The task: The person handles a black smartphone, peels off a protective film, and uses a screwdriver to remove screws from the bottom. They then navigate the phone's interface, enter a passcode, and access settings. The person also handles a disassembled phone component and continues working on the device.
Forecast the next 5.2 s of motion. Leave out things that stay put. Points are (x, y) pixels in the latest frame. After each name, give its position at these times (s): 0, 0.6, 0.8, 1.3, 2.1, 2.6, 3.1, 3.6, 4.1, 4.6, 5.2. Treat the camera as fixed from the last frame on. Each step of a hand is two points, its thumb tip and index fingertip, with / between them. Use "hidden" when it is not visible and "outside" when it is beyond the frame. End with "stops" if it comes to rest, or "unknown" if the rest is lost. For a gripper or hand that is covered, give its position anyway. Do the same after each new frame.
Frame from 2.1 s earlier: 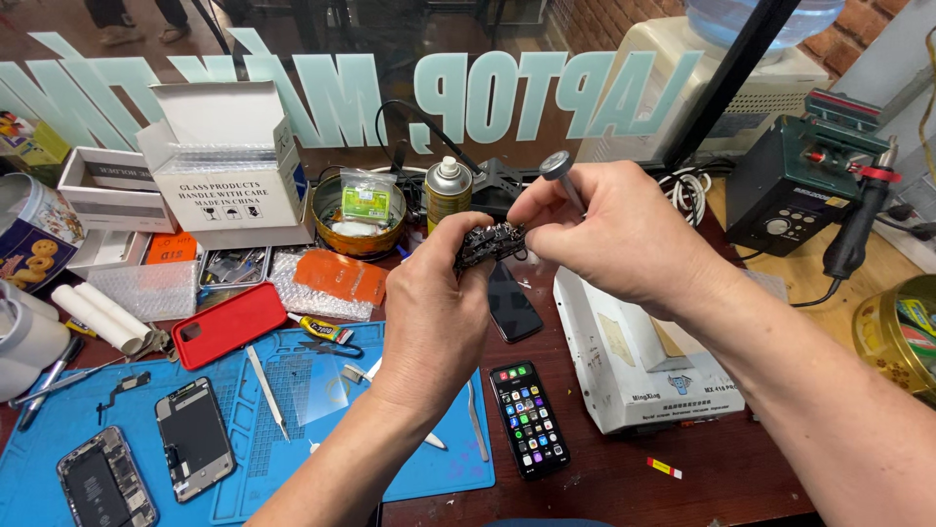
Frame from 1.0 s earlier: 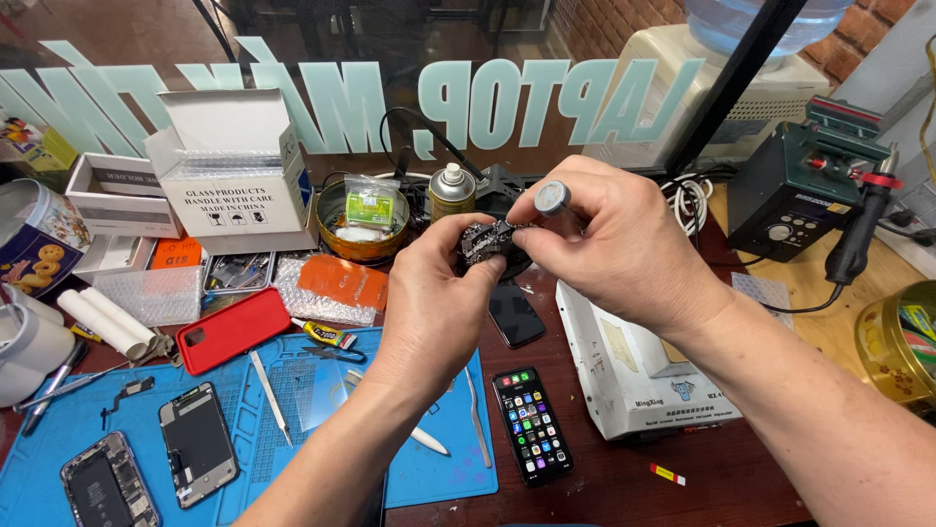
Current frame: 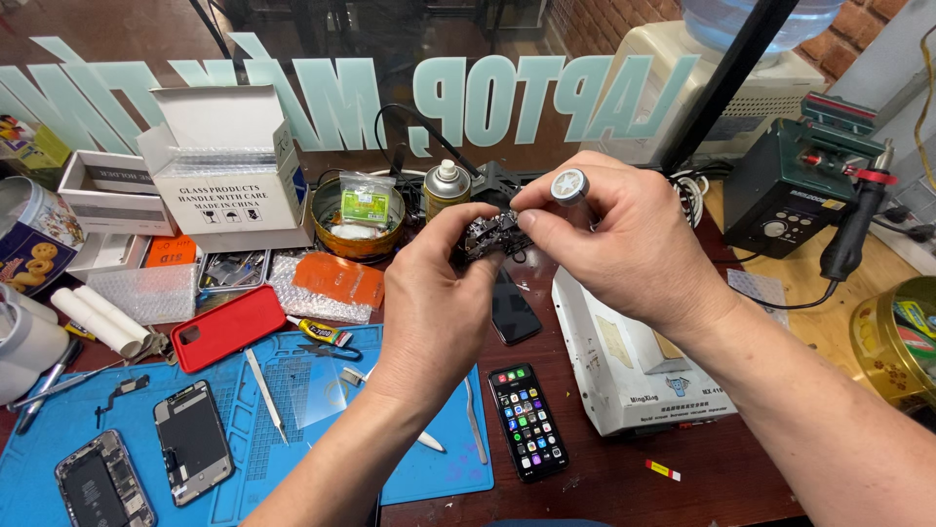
grey precision screwdriver: (576, 203) (556, 202) (559, 187) (630, 186) (655, 284) (672, 284) (462, 286) (223, 330) (235, 327) (424, 362) (541, 427)
round magnet covered with small metal parts: (494, 234) (504, 253) (502, 247) (448, 241) (401, 311) (400, 313) (265, 334) outside outside outside hidden
black smartphone with lit screen: (526, 422) (526, 422) (526, 422) (526, 422) (526, 422) (526, 422) (526, 422) (526, 422) (526, 422) (526, 422) (504, 437)
left hand: (498, 253)/(495, 214) (481, 262)/(500, 220) (487, 251)/(494, 216) (442, 242)/(440, 220) (383, 310)/(387, 309) (377, 315)/(378, 315) (250, 340)/(250, 337) outside outside (228, 356)/(235, 355) (476, 400)/(474, 417)
right hand: (527, 221)/(521, 212) (528, 232)/(530, 231) (526, 218)/(529, 223) (568, 190)/(567, 194) (609, 256)/(603, 278) (622, 263)/(623, 287) (415, 270)/(421, 289) (170, 318)/(190, 340) (192, 305)/(202, 320) (394, 325)/(394, 334) (517, 429)/(522, 439)

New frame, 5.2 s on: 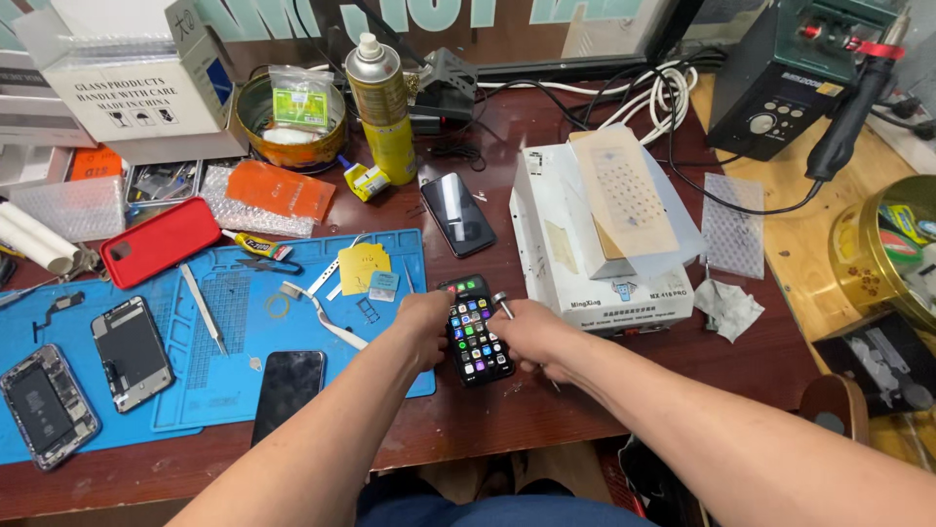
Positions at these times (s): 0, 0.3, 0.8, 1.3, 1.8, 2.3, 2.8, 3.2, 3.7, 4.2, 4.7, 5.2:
grey precision screwdriver: (515, 322) (529, 318) (832, 109) outside outside outside (833, 112) (837, 108) (881, 92) outside outside outside
black smartphone with lit screen: (475, 331) (493, 323) (591, 131) outside (877, 27) (828, 58) (737, 151) (769, 138) (766, 145) (759, 142) stops
left hand: (453, 296)/(452, 314) (475, 290)/(479, 302) (550, 125)/(560, 136) (772, 36)/(780, 2) (785, 51)/(787, 23) (758, 78)/(755, 55) (700, 152)/(701, 138) (768, 132)/(761, 79) (771, 104)/(769, 91) (771, 100)/(766, 95) stops
right hand: (489, 324)/(494, 333) (506, 318)/(509, 329) (770, 47)/(757, 72) outside outside outside (820, 118)/(811, 80) (817, 107)/(805, 89) (840, 77)/(817, 70) outside outside outside

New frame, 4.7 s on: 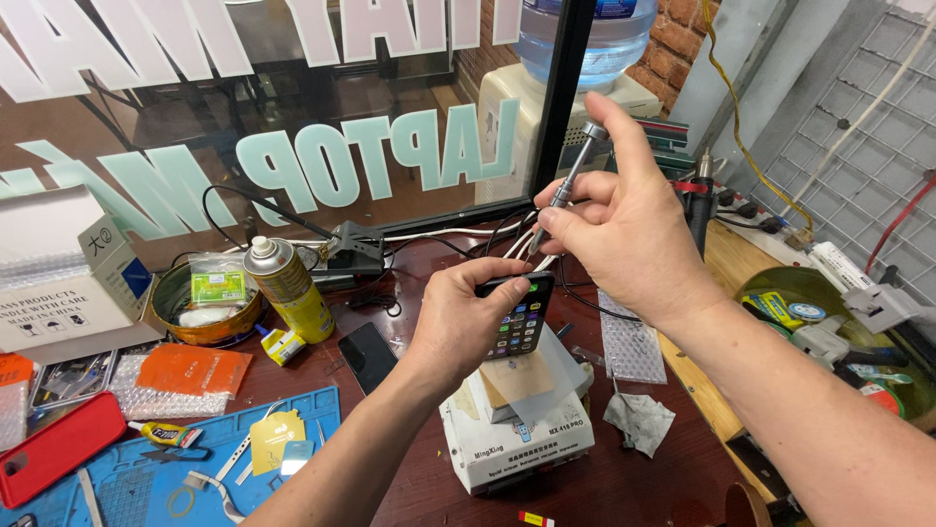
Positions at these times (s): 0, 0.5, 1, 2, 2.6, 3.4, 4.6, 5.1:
grey precision screwdriver: (565, 189) (563, 194) (563, 194) (543, 194) (535, 196) (540, 194) (536, 205) (547, 202)
right hand: (550, 212)/(591, 98) (551, 215)/(581, 114) (549, 218)/(579, 113) (522, 216)/(539, 115) (525, 217)/(527, 117) (530, 219)/(534, 119) (522, 226)/(528, 130) (526, 218)/(536, 116)

